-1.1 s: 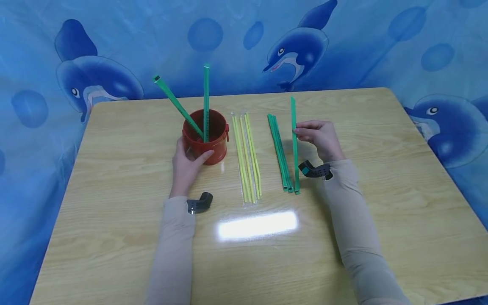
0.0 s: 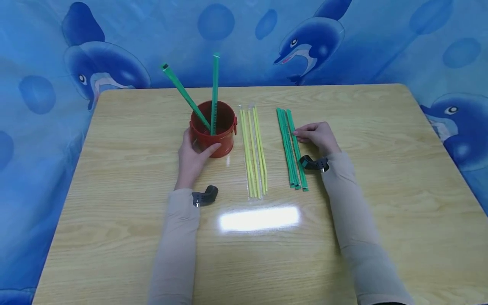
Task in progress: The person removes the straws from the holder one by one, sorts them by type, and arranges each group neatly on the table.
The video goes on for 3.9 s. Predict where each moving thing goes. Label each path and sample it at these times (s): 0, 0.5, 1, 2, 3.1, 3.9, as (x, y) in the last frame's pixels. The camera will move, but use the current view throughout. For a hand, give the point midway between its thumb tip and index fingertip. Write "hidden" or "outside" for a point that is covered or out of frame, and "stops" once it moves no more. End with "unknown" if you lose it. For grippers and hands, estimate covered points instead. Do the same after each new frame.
green wrapped straw: (214, 98) (214, 98) (214, 98) (214, 98) (214, 97) (235, 79)
right hand: (299, 132) (298, 131) (299, 130) (266, 109) (217, 92) (240, 71)

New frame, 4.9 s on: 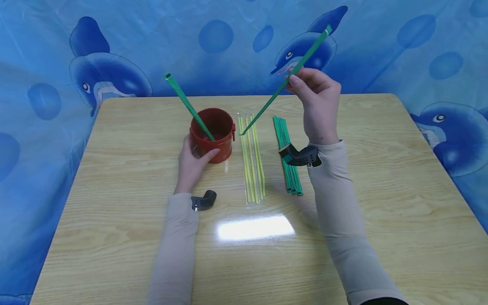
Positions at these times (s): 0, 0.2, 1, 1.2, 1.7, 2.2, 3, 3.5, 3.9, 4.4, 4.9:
green wrapped straw: (286, 82) (296, 84) (334, 104) (336, 110) (350, 121) (339, 138) (308, 152) (303, 155) (300, 154) stops
right hand: (295, 75) (304, 78) (342, 99) (344, 102) (359, 113) (345, 129) (313, 137) (306, 138) (303, 137) (300, 138) (299, 139)

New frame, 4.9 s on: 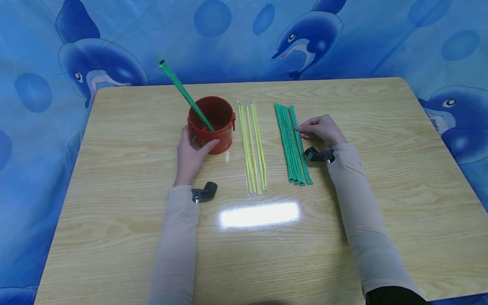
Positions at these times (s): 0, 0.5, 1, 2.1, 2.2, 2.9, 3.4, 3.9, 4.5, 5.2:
right hand: (302, 129) (302, 129) (302, 124) (236, 111) (230, 110) (199, 103) (196, 104) (194, 108) (194, 110) (200, 100)

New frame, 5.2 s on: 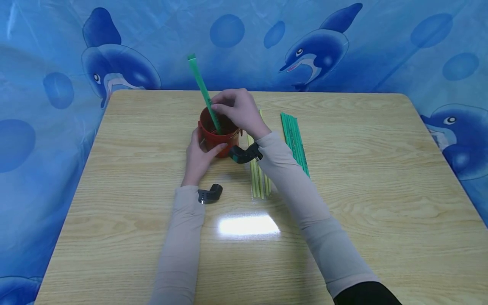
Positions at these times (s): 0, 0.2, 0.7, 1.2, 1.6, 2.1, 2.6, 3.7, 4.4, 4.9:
green wrapped straw: (206, 95) (209, 90) (215, 81) (218, 74) (228, 68) (262, 72) (277, 90) (313, 118) (319, 144) (315, 145)
right hand: (214, 104) (217, 100) (222, 91) (226, 86) (235, 80) (266, 83) (280, 99) (317, 125) (325, 139) (320, 138)

